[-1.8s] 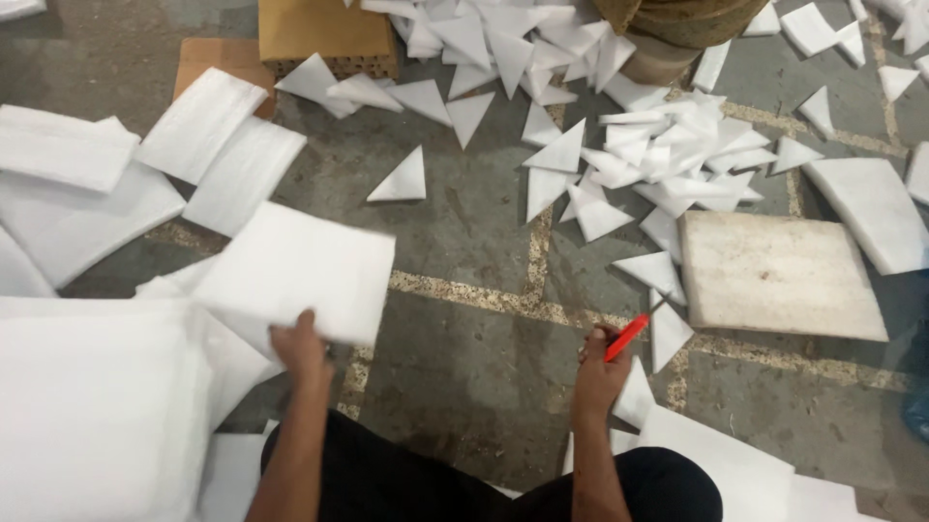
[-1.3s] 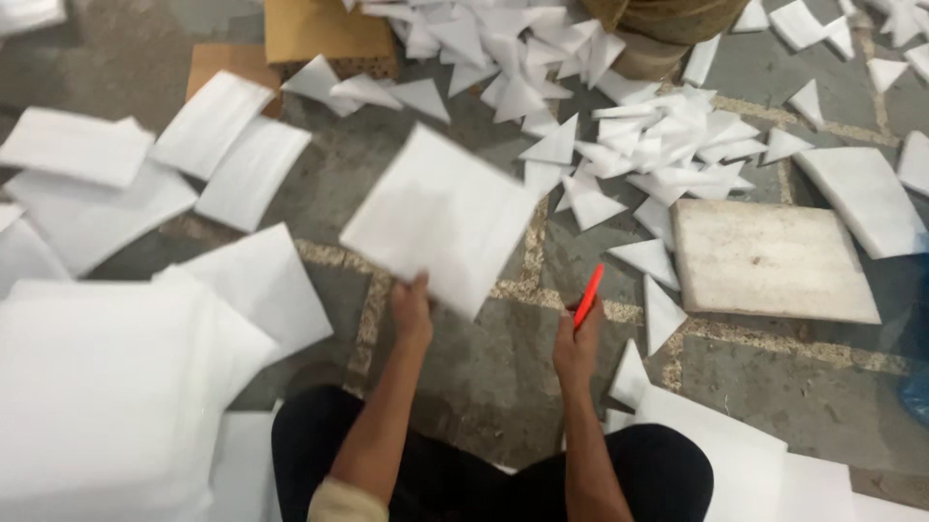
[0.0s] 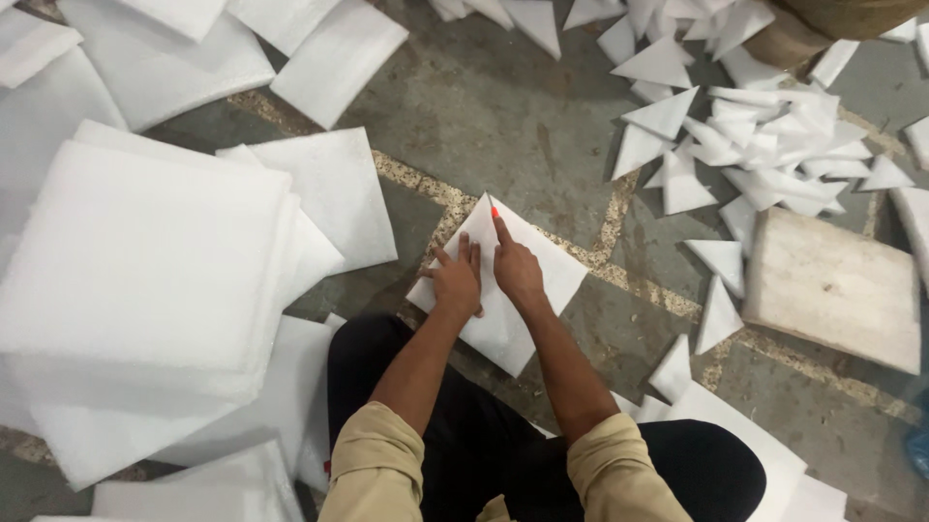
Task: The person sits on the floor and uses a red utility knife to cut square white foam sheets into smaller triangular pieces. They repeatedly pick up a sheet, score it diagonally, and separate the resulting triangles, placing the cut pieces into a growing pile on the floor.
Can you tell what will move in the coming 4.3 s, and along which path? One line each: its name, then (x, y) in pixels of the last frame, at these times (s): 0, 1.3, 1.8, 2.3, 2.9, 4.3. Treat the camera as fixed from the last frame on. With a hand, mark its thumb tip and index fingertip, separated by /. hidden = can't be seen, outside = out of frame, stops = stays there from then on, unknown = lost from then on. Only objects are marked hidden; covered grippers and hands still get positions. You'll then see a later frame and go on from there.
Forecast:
red utility knife: (496, 218) (522, 271) (514, 199) (526, 399) (513, 239) (509, 225)
white square foam sheet: (496, 286) (509, 278) (513, 267) (509, 270) (505, 279) (507, 269)
left hand: (477, 316)/(474, 240) (488, 314)/(487, 241) (495, 307)/(489, 235) (493, 304)/(481, 244) (492, 318)/(479, 247) (492, 315)/(487, 247)
right hand: (497, 249)/(499, 215) (526, 309)/(531, 269) (520, 237)/(518, 199) (539, 440)/(535, 394) (516, 274)/(519, 235) (511, 263)/(515, 223)

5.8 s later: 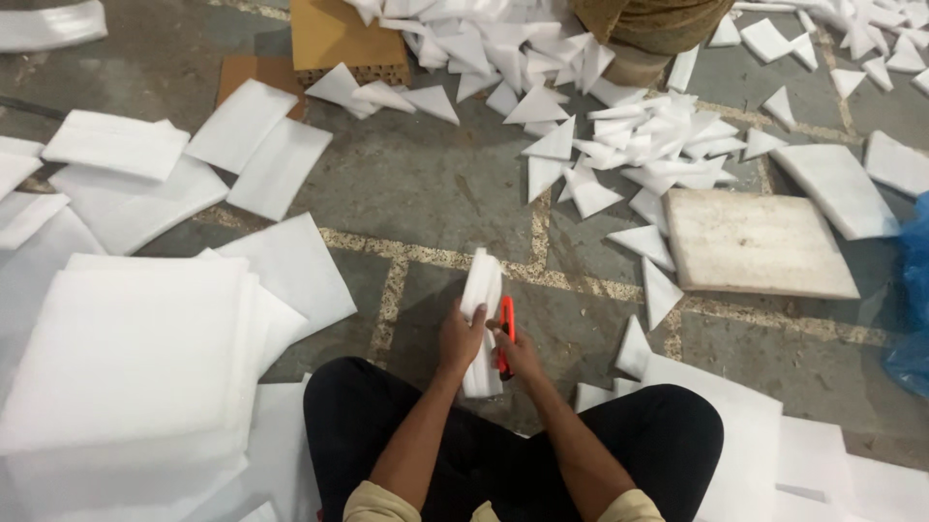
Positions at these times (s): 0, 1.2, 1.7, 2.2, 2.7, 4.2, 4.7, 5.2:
red utility knife: (507, 326) (488, 419) (479, 420) (547, 335) (597, 311) (456, 301) (416, 228) (463, 369)
white square foam sheet: (482, 322) (447, 419) (456, 420) (479, 373) (473, 280) hidden hidden hidden
white square foam sheet: (128, 355) (128, 355) (128, 355) (128, 355) (128, 355) (433, 303) (434, 290) (423, 288)
left hand: (484, 310)/(466, 301) (407, 440)/(418, 396) (456, 438)/(437, 381) (444, 394)/(416, 346) (490, 298)/(491, 243) (421, 345)/(408, 283) (417, 310)/(411, 269) (413, 334)/(404, 267)
right hand: (496, 333)/(489, 328) (476, 447)/(468, 378) (486, 443)/(462, 384) (519, 366)/(536, 333) (574, 318)/(576, 311) (465, 335)/(463, 298) (424, 254)/(421, 227) (475, 396)/(465, 361)

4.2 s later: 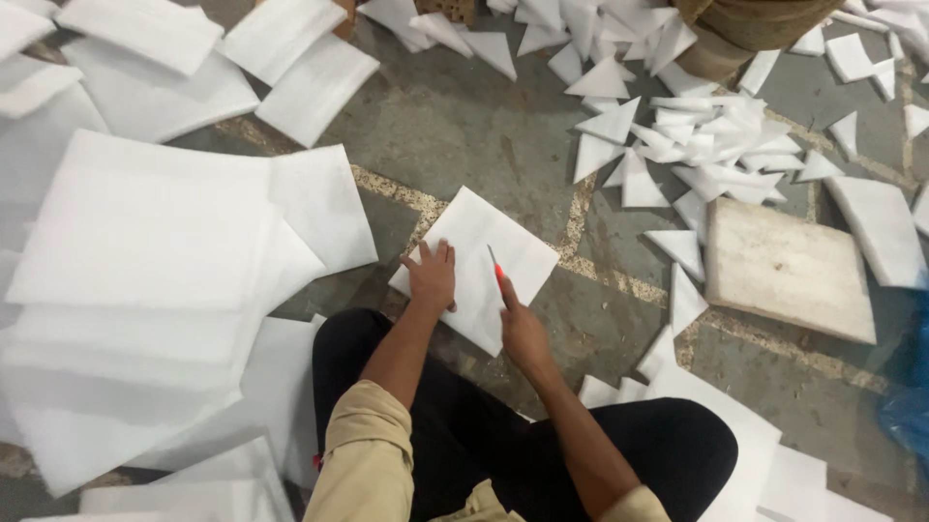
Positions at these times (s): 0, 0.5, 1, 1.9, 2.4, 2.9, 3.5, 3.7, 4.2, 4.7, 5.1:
red utility knife: (499, 276) (468, 187) (493, 345) (466, 188) (496, 328) (486, 253) (489, 284) (503, 370) (492, 258) (485, 238) (527, 335)
white square foam sheet: (473, 271) (474, 258) (468, 254) (471, 249) (473, 245) (478, 248) (479, 256) (481, 259) (481, 262) (482, 257) (486, 266)
left hand: (451, 310)/(449, 244) (451, 273)/(453, 228) (446, 298)/(448, 226) (461, 292)/(449, 225) (463, 287)/(451, 223) (470, 293)/(451, 231) (471, 299)/(452, 234) (473, 302)/(456, 246) (470, 297)/(463, 242) (470, 289)/(462, 236) (473, 303)/(468, 258)
right hand: (502, 312)/(508, 274) (471, 217)/(473, 187) (500, 374)/(495, 337) (473, 219)/(469, 184) (504, 357)/(500, 321) (493, 292)/(493, 252) (498, 317)/(495, 280) (516, 404)/(508, 360) (496, 298)/(497, 259) (489, 276)/(491, 241) (531, 369)/(537, 345)

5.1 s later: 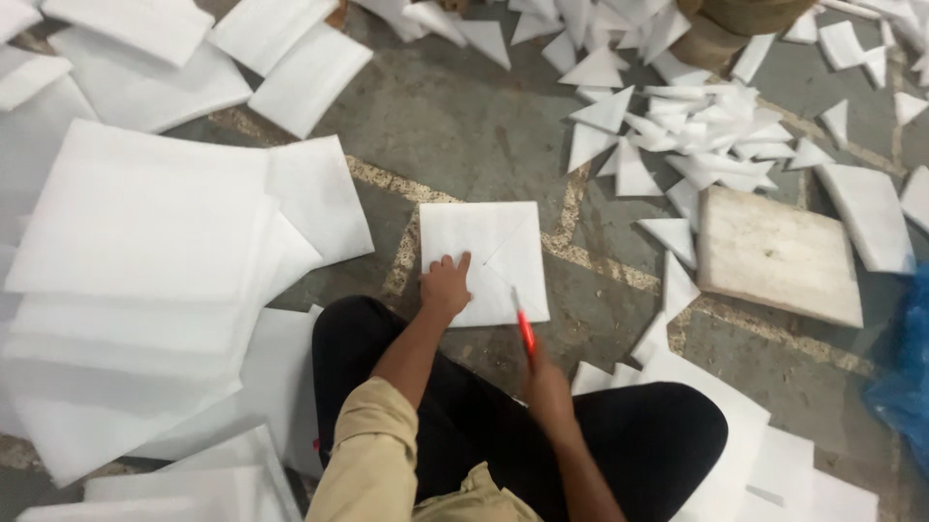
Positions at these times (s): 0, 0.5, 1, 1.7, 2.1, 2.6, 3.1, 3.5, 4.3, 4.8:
red utility knife: (525, 331) (574, 300) (549, 289) (522, 358) (571, 341) (594, 323) (591, 324) (570, 339) (487, 256) (466, 169)
white square foam sheet: (483, 264) (502, 298) (508, 286) (491, 388) (509, 352) (527, 371) hidden hidden hidden hidden
white square foam sheet: (142, 215) (142, 215) (142, 215) (142, 215) (142, 215) (142, 215) (142, 215) (159, 241) (471, 246) (473, 231)
left hand: (472, 300)/(465, 256) (466, 283)/(439, 269) (502, 286)/(490, 269) (496, 382)/(494, 346) (479, 345)/(447, 309) (559, 353)/(565, 306) (360, 177)/(289, 126) (245, 257)/(216, 229) (448, 284)/(447, 224) (453, 275)/(452, 207)
right hand: (530, 363)/(536, 339) (553, 300)/(556, 308) (529, 294)/(529, 290) (507, 391)/(524, 337) (544, 365)/(572, 334) (594, 331)/(597, 306) (579, 327)/(586, 306) (557, 348)/(573, 321) (492, 293)/(495, 254) (469, 199)/(470, 169)

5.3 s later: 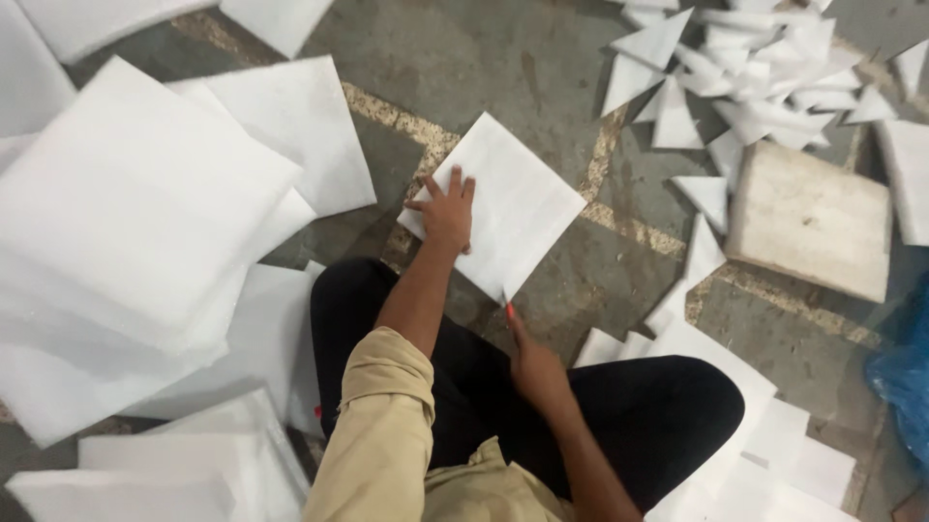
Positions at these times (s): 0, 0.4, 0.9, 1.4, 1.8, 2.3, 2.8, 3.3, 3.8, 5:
red utility knife: (511, 313) (510, 286) (487, 139) (506, 293) (511, 265) (492, 166) (509, 316) (499, 187) (495, 243) (557, 250)
white square foam sheet: (492, 207) (488, 216) (487, 208) (491, 207) (500, 216) (493, 209) (491, 197) (493, 218) (487, 204) (551, 258)
left hand: (463, 253)/(470, 178) (475, 270)/(471, 206) (471, 259)/(464, 182) (473, 254)/(466, 181) (483, 254)/(463, 199) (481, 254)/(466, 188) (480, 255)/(467, 194) (476, 260)/(469, 189) (476, 249)/(466, 182) (546, 241)/(519, 208)
right hand: (519, 344)/(513, 307) (512, 323)/(521, 281) (488, 172)/(492, 137) (511, 325)/(511, 292) (510, 298)/(519, 263) (496, 205)/(500, 169) (516, 359)/(519, 317) (498, 226)/(505, 186) (500, 280)/(500, 245) (550, 248)/(537, 245)

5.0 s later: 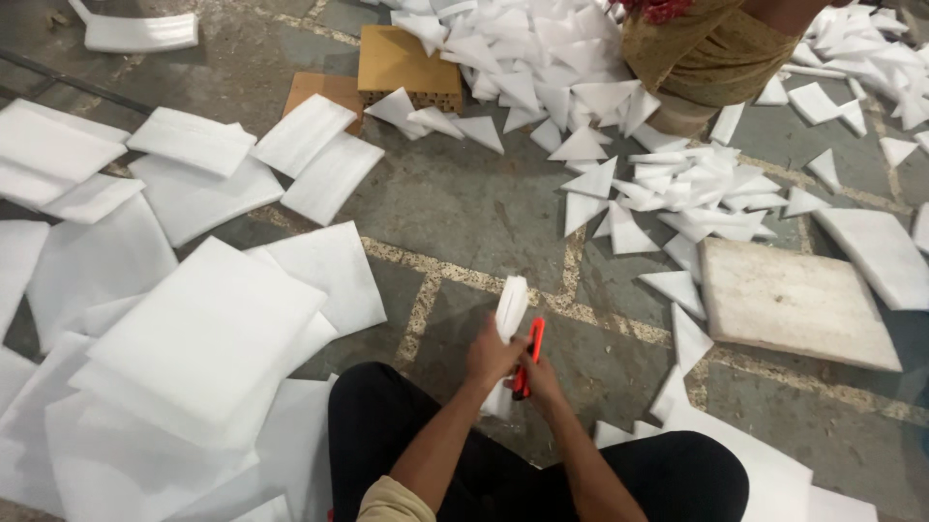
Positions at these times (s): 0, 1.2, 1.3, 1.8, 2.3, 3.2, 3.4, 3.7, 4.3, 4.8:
red utility knife: (533, 348) (511, 444) (499, 448) (635, 381) (688, 394) (578, 374) (581, 382) (664, 380) (608, 375) (590, 375)
white square foam sheet: (505, 341) (485, 462) (486, 472) (366, 394) (527, 450) (555, 467) (555, 469) (500, 342) hidden hidden
white square foam sheet: (209, 326) (209, 326) (209, 326) (209, 326) (209, 326) (209, 326) (209, 326) (209, 326) (188, 352) (303, 269)
left hand: (517, 339)/(490, 316) (480, 458)/(485, 403) (475, 494)/(480, 423) (354, 405)/(353, 386) (527, 439)/(501, 417) (536, 491)/(532, 399) (530, 490)/(539, 411) (501, 313)/(516, 263) (283, 401)/(230, 351) (330, 331)/(334, 300)
right hand: (524, 346)/(516, 348) (489, 467)/(502, 412) (493, 483)/(499, 412) (589, 384)/(598, 382) (648, 379)/(657, 377) (576, 389)/(564, 387) (586, 393)/(575, 389) (665, 379)/(641, 376) (597, 379)/(586, 376) (572, 397)/(581, 373)

